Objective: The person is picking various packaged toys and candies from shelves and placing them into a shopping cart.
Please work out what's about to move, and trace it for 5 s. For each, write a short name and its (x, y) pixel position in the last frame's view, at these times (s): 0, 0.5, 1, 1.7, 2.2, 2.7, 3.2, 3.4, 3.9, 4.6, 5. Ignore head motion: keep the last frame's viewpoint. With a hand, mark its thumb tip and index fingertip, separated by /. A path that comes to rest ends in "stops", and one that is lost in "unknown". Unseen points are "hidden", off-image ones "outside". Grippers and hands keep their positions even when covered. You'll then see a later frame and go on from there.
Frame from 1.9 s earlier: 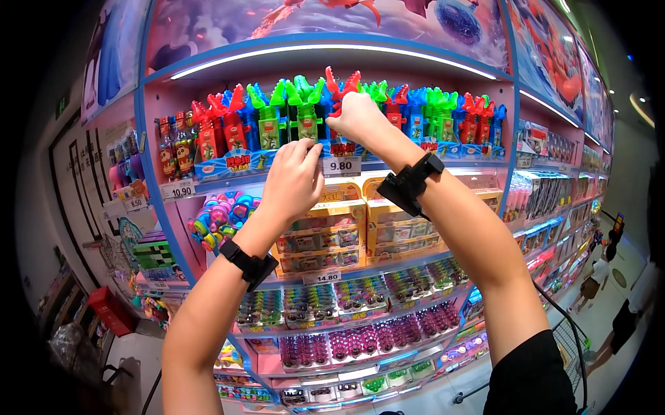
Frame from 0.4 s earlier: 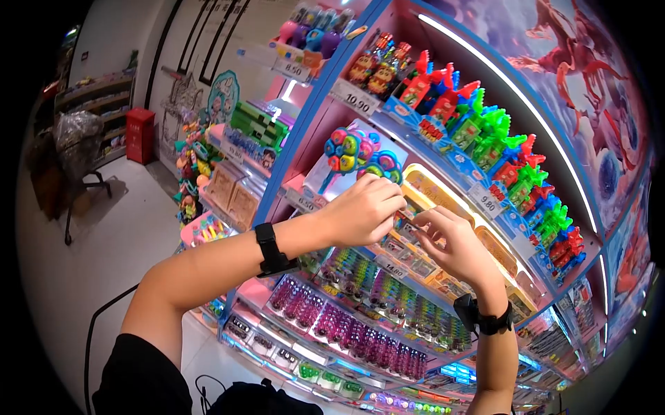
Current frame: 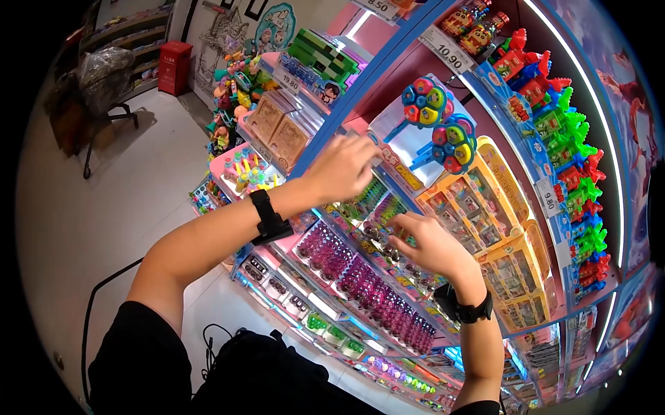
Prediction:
display box of colorful pinwheel toys: (421, 140) (421, 140) (421, 140) (424, 133) (427, 127) (425, 133) (432, 129) stops
left hand: (368, 167)/(376, 156) (344, 75)/(358, 59) (358, 83)/(369, 69) (398, 132)/(391, 123) (394, 136)/(395, 114) (385, 139)/(384, 119) (395, 136)/(394, 120) (396, 135)/(392, 125) stops
right hand: (393, 240)/(392, 227) (404, 234)/(403, 221) (414, 219)/(416, 205) (418, 196)/(431, 164) (417, 188)/(433, 162) (415, 201)/(427, 174) (424, 198)/(429, 188) (429, 200)/(433, 191) (433, 202)/(437, 193) (433, 207)/(435, 197) (418, 218)/(423, 207)

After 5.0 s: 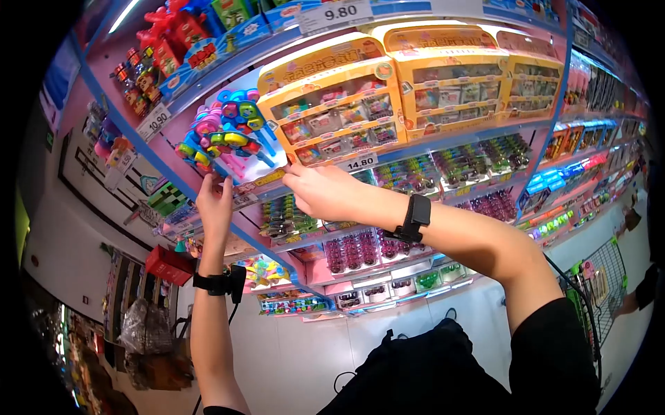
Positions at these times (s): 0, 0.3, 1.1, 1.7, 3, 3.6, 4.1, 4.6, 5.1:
blue candy box with star emblem: hidden hidden (305, 251) (305, 251) (302, 258) (307, 262) (309, 290) (316, 310) (325, 307)
left hand: (229, 178)/(223, 176) (219, 191)/(213, 187) (341, 316)/(333, 307) (324, 287)/(312, 274) (315, 277)/(302, 261) (311, 303)/(304, 299) (292, 304)/(303, 292) (295, 314)/(304, 304) (308, 330)/(312, 319)
right hand: (301, 196)/(295, 183) (309, 198)/(304, 189) (396, 296)/(393, 290) (401, 304)/(399, 300) (323, 270)/(305, 258) (308, 262)/(305, 251) (320, 306)/(307, 305) (331, 323)/(319, 324) (320, 297)/(309, 283)

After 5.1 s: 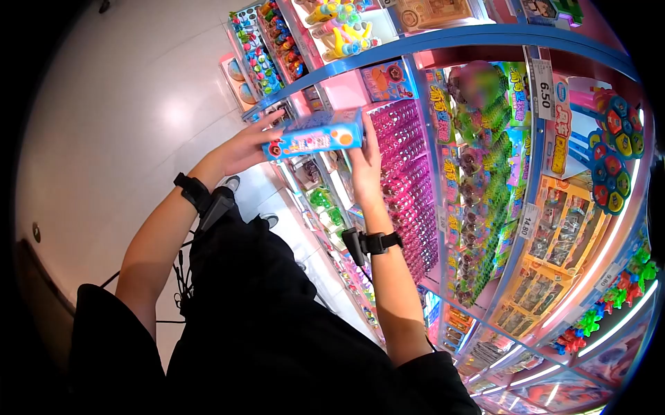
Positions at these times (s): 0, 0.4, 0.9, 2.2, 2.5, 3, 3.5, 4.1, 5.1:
blue candy box with star emblem: (315, 136) (305, 136) (324, 178) (371, 82) (371, 89) (376, 84) (377, 77) (384, 84) (389, 84)
left hand: (280, 130)/(284, 116) (286, 174)/(261, 117) (294, 222)/(287, 151) (199, 109)/(210, 118) (203, 97)/(211, 106) (220, 92)/(228, 99) (215, 87)/(222, 91) (219, 88)/(226, 93) (243, 112)/(248, 117)
right hand: (348, 141)/(362, 115) (340, 162)/(348, 114) (363, 195)/(371, 160) (383, 98)/(411, 93) (385, 107)/(412, 103) (383, 91)/(408, 88) (380, 90)/(393, 85) (351, 97)/(367, 86) (306, 123)/(314, 114)

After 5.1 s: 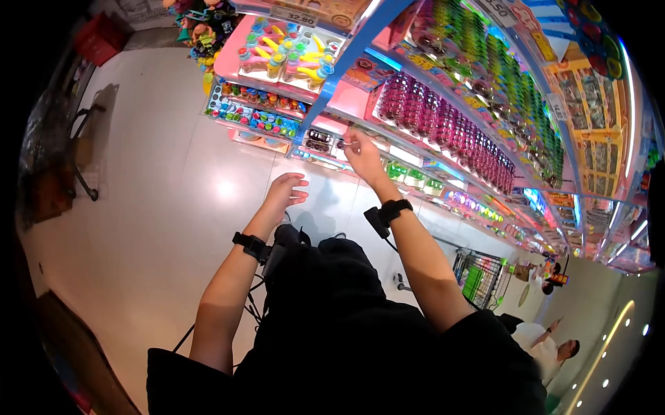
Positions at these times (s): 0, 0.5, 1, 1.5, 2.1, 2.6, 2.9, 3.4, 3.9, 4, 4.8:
light blue cartoon toy box: hidden hidden hidden hidden (487, 278) (487, 278) (487, 278) (481, 276) (482, 280) (482, 280) (475, 295)
left hand: (298, 179)/(303, 177) (351, 202)/(353, 201) (420, 245)/(416, 242) (459, 281)/(454, 280) (492, 290)/(487, 289) (507, 287)/(507, 286) (498, 285)/(498, 283) (491, 267)/(493, 261) stops
right hand: (345, 149)/(345, 138) (385, 222)/(385, 215) (433, 266)/(433, 258) (485, 309)/(489, 305) (490, 318)/(489, 321) (487, 319)/(486, 321) (497, 313)/(496, 313) (472, 276)/(471, 270) (459, 304)/(460, 302) (466, 294)/(467, 293) (472, 303)/(467, 300)

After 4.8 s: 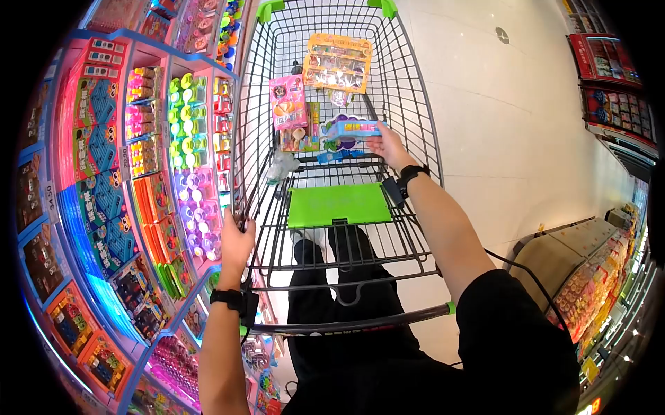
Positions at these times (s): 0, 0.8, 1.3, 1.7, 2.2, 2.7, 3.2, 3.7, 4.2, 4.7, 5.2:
wire shopping cart with green trim: (332, 156) (332, 156) (330, 160) (326, 155) (328, 158) (332, 163) (314, 180) stops
green grape candy packet: (340, 99) (340, 99) (340, 99) (340, 92) (340, 84) (320, 109) (297, 186) (262, 286) (265, 363) (286, 383) (279, 382)
left hand: (250, 221)/(236, 210) (248, 221)/(235, 209) (250, 222)/(234, 207) (248, 223)/(233, 207) (247, 220)/(236, 204) (249, 220)/(236, 204) (259, 232)/(243, 218) (259, 344)/(253, 335) (275, 402)/(272, 396) (285, 413)/(282, 411) (283, 410)/(275, 407)
right hand: (378, 121)/(370, 132) (350, 145)/(356, 141) (326, 130)/(325, 119) (332, 99)/(330, 90) (333, 94)/(335, 88) (314, 102)/(318, 102) (305, 200)/(296, 188) (257, 332)/(252, 321) (262, 397)/(264, 390) (297, 411)/(298, 407) (282, 413)/(285, 410)

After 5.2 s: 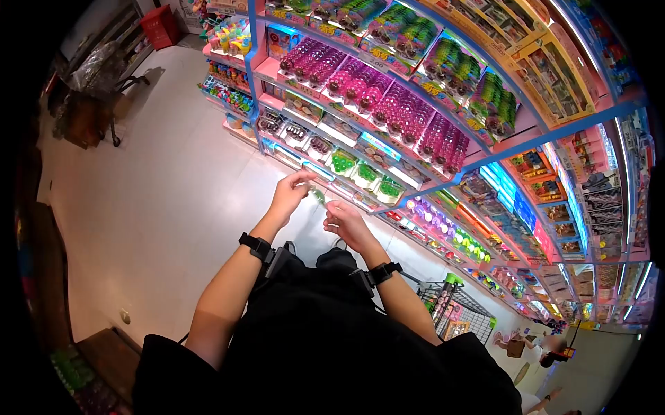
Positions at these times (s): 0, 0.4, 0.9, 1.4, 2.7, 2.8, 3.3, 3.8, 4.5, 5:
green grape candy packet: (320, 197) (374, 172) (394, 170) (416, 123) (374, 80) (374, 80) (412, 84) (474, 124) (504, 118) (489, 90)
left hand: (307, 184)/(310, 171) (349, 162)/(354, 159) (381, 167)/(378, 165) (403, 121)/(400, 116) (367, 90)/(369, 87) (368, 89)/(369, 86) (404, 89)/(402, 85) (443, 89)/(448, 86) (453, 80)/(469, 77) (452, 80)/(470, 75)
right hand: (334, 204)/(328, 207) (379, 189)/(380, 178) (390, 185)/(387, 185) (415, 127)/(408, 125) (381, 87)/(384, 85) (383, 85)/(385, 85) (418, 90)/(420, 91) (470, 133)/(471, 133) (500, 130)/(501, 129) (485, 100)/(487, 97)

